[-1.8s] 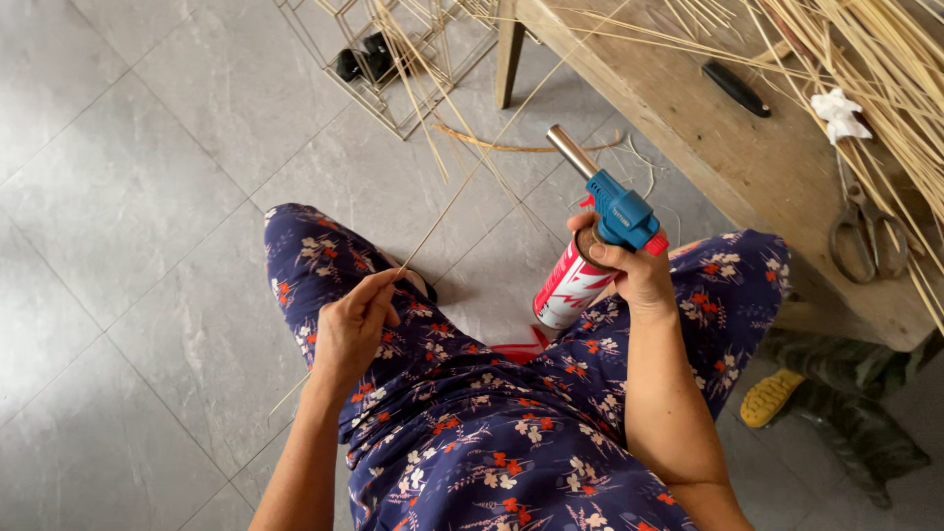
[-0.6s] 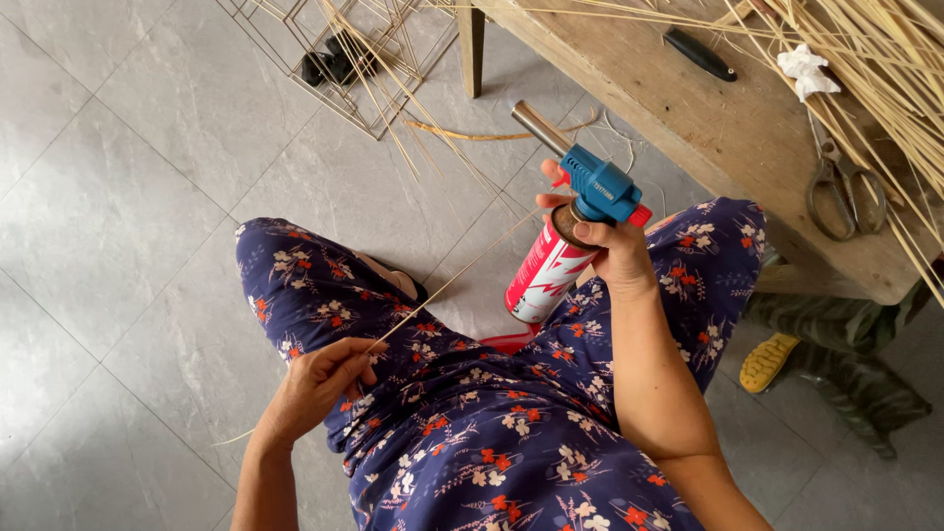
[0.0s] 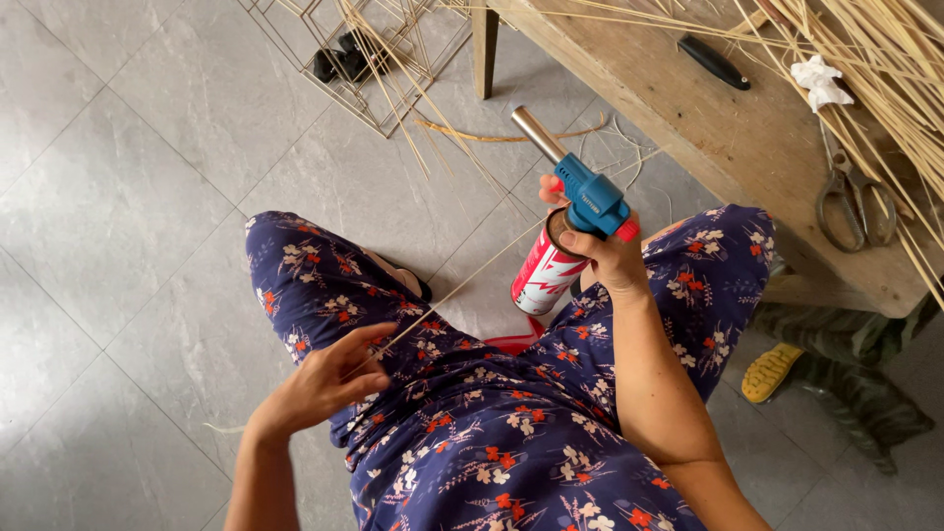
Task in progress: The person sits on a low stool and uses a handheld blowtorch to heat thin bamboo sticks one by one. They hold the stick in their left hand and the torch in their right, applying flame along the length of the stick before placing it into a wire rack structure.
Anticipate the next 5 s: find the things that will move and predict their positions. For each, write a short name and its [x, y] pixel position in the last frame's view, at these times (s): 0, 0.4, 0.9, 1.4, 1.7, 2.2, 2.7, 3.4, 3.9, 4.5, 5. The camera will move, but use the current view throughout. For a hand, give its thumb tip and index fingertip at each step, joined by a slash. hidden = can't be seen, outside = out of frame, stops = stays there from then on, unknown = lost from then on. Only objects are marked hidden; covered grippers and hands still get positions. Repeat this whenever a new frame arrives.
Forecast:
blue blowtorch on red and white gas canister: [574, 230] [570, 243] [552, 262] [600, 225] [586, 239] [582, 236] [557, 255] [560, 246] [587, 221] [542, 260] [677, 204]
thin bamboo stick: [457, 289] [451, 250] [401, 236] [402, 248] [399, 251] [388, 247] [392, 247] [398, 259] [397, 281] [443, 259] [464, 263]
left hand: [389, 378]/[393, 327] [432, 266]/[445, 255] [387, 256]/[399, 243] [386, 271]/[399, 260] [384, 274]/[395, 262] [377, 265]/[384, 260] [379, 258]/[401, 259] [393, 265]/[402, 261] [386, 290]/[395, 283] [434, 266]/[440, 260] [360, 348]/[366, 332]
right hand: [566, 235]/[561, 182] [564, 249]/[559, 192] [546, 276]/[530, 240] [597, 225]/[600, 170] [578, 243]/[569, 190] [577, 240]/[569, 186] [556, 263]/[536, 216] [555, 254]/[540, 212] [582, 217]/[581, 169] [544, 266]/[517, 208] [679, 199]/[691, 142]

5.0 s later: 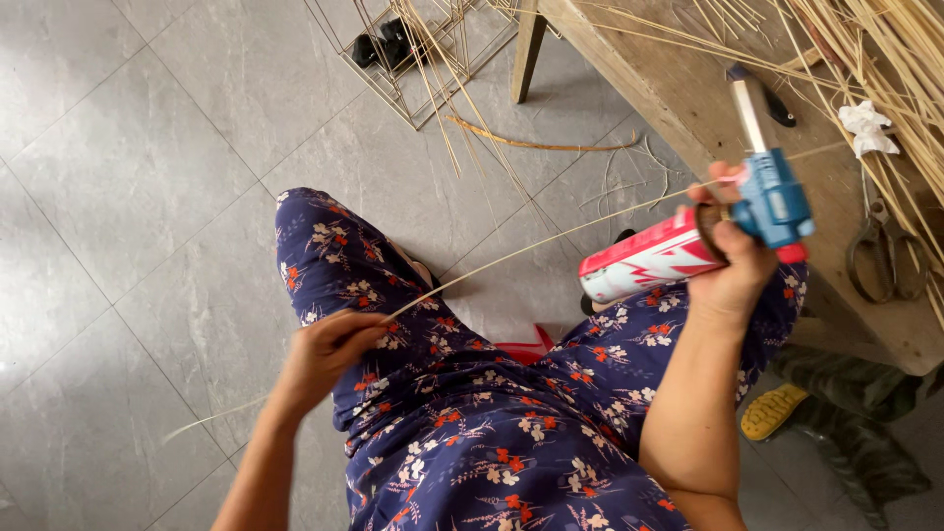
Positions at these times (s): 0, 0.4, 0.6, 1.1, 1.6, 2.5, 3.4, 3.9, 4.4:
blue blowtorch on red and white gas canister: [717, 232] [708, 228] [703, 227] [703, 227] [700, 209] [680, 207] [682, 226] [676, 235] [679, 239]
thin bamboo stick: [494, 263] [214, 258] [243, 145] [374, 101] [399, 33] hidden hidden hidden hidden
thin bamboo stick: hidden [764, 72] [764, 72] [764, 72] [764, 72] [725, 62] [525, 40] [209, 321] hidden
left hand: [378, 333]/[385, 317] [209, 273]/[223, 266] [241, 157]/[246, 131] outside outside [525, 40]/[528, 26] [361, 119]/[368, 114] [135, 230]/[145, 209] unknown
right hand: [721, 227]/[739, 173] [720, 223]/[738, 164] [713, 221]/[728, 164] [713, 221]/[725, 173] [707, 205]/[720, 163] [681, 208]/[691, 167] [681, 226]/[690, 180] [677, 230]/[684, 184] [679, 236]/[687, 188]

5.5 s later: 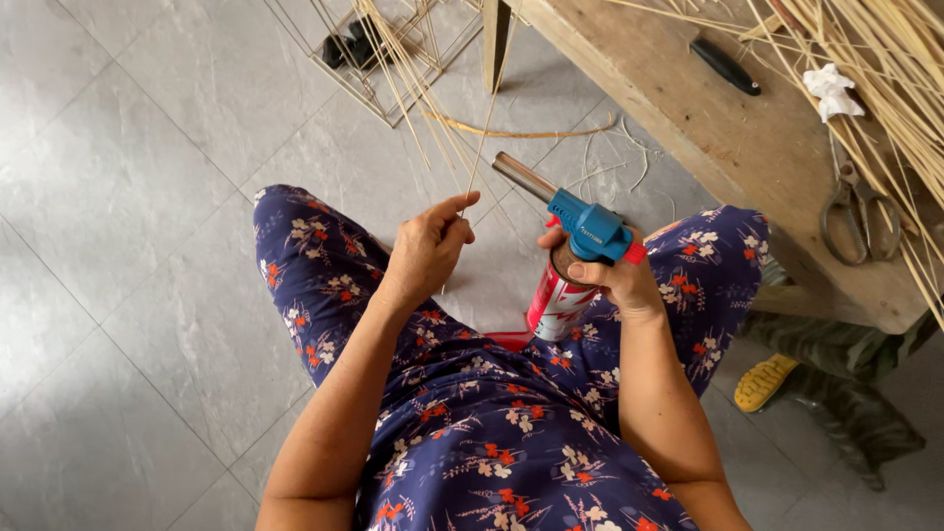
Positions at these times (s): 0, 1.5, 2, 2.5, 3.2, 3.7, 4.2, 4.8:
blue blowtorch on red and white gas canister: [575, 260] [572, 251] [569, 256] [574, 238] [567, 244] [583, 207] [564, 196] [537, 217]
thin bamboo stick: [491, 111] [479, 129] [469, 145] [468, 165] [459, 182] [465, 191] [494, 221] [492, 235]
left hand: [461, 216]/[473, 190] [414, 259]/[424, 242] [400, 281]/[409, 265] [390, 300]/[400, 284] [377, 316]/[386, 300] [364, 338]/[375, 320] [363, 365]/[371, 352] [471, 284]/[477, 266]
right hand: [578, 270]/[560, 221] [568, 262]/[553, 211] [565, 264]/[549, 215] [570, 245]/[559, 194] [563, 247]/[553, 197] [582, 205]/[573, 154] [564, 197]/[548, 141] [534, 226]/[514, 169]

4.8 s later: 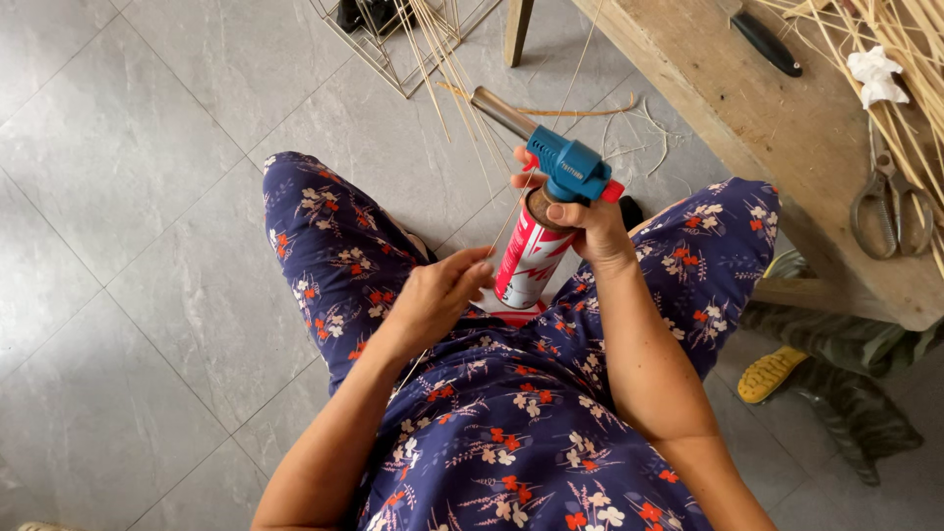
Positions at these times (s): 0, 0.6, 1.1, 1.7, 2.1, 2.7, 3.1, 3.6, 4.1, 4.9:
blue blowtorch on red and white gas canister: [553, 204] [565, 253] [564, 245] [561, 248] [565, 233] [581, 213] [579, 219] [580, 222] [583, 211] [584, 180]
thin bamboo stick: [509, 218] [431, 167] [434, 198] [429, 199] [429, 207] [425, 223] [406, 231] [390, 252] [397, 246] [452, 282]
left hand: [483, 270]/[488, 252] [405, 225]/[414, 215] [412, 240]/[421, 226] [409, 238]/[418, 225] [402, 254]/[412, 240] [385, 279]/[394, 263] [369, 285]/[378, 269] [357, 303]/[365, 286] [349, 315]/[357, 297] [351, 365]/[367, 352]
right hand: [550, 211]/[531, 153] [559, 267]/[534, 216] [560, 258]/[540, 221] [557, 263]/[536, 222] [561, 241]/[544, 204] [574, 220]/[565, 171] [574, 224]/[563, 177] [576, 224]/[565, 177] [579, 212]/[570, 168] [590, 180]/[567, 131]

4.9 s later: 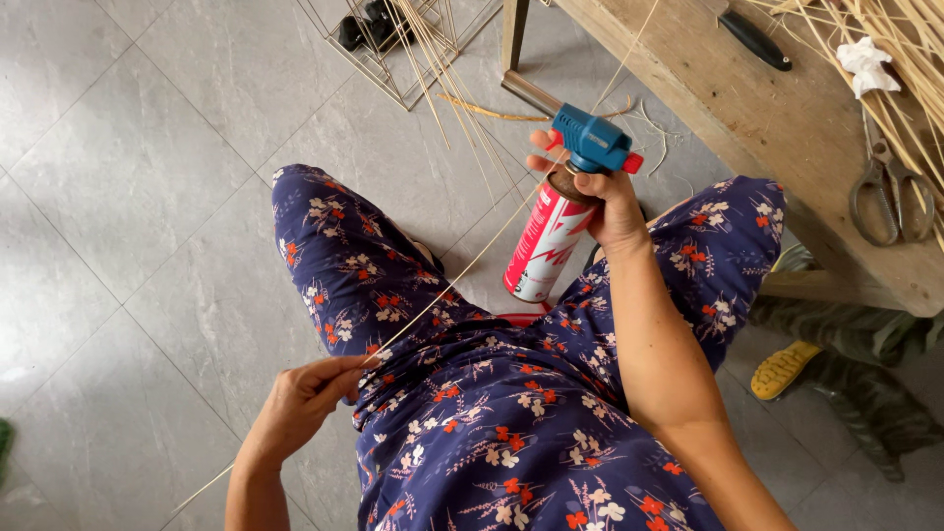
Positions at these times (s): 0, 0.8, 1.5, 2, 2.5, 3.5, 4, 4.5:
blue blowtorch on red and white gas canister: [575, 180] [569, 207] [553, 229] [545, 248] [566, 215] [583, 200] [591, 187] [557, 210]
thin bamboo stick: [450, 286] [465, 210] [421, 209] [414, 211] [416, 216] [418, 231] [424, 272] [467, 242]
left hand: [354, 372]/[369, 359] [452, 227]/[458, 216] [411, 223]/[419, 214] [407, 225]/[416, 216] [408, 231]/[416, 221] [408, 244]/[416, 234] [390, 296]/[402, 288] [446, 261]/[455, 245]
right hand: [580, 180]/[557, 133] [567, 212]/[546, 159] [545, 236]/[529, 209] [539, 258]/[519, 235] [559, 221]/[548, 187] [577, 199]/[575, 154] [594, 188]/[583, 133] [553, 210]/[541, 158]

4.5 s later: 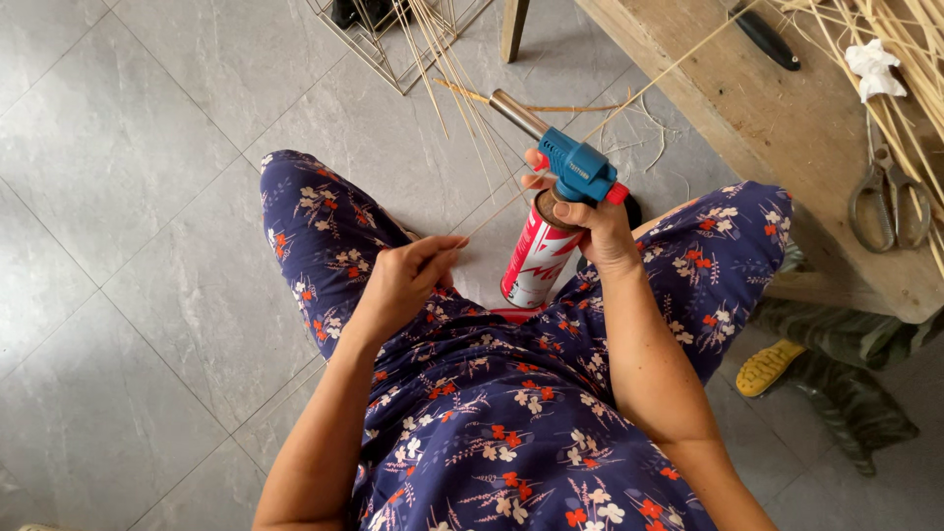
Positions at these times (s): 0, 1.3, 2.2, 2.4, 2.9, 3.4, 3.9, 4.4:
blue blowtorch on red and white gas canister: [563, 207] [559, 228] [595, 191] [609, 181] [592, 189] [583, 209] [562, 241] [623, 183]
thin bamboo stick: [470, 236] [397, 219] [399, 228] [400, 235] [411, 276] [449, 222] [413, 217] [418, 225]
left hand: [448, 255]/[458, 239] [390, 230]/[397, 217] [390, 240]/[396, 226] [387, 253]/[393, 239] [397, 294]/[409, 274] [435, 237]/[443, 223] [405, 233]/[411, 218] [408, 240]/[414, 225]
right hand: [560, 207]/[548, 153] [557, 229]/[541, 185] [588, 188]/[587, 143] [607, 176]/[608, 129] [588, 191]/[581, 140] [578, 212]/[566, 159] [556, 250]/[536, 207] [617, 180]/[623, 130]

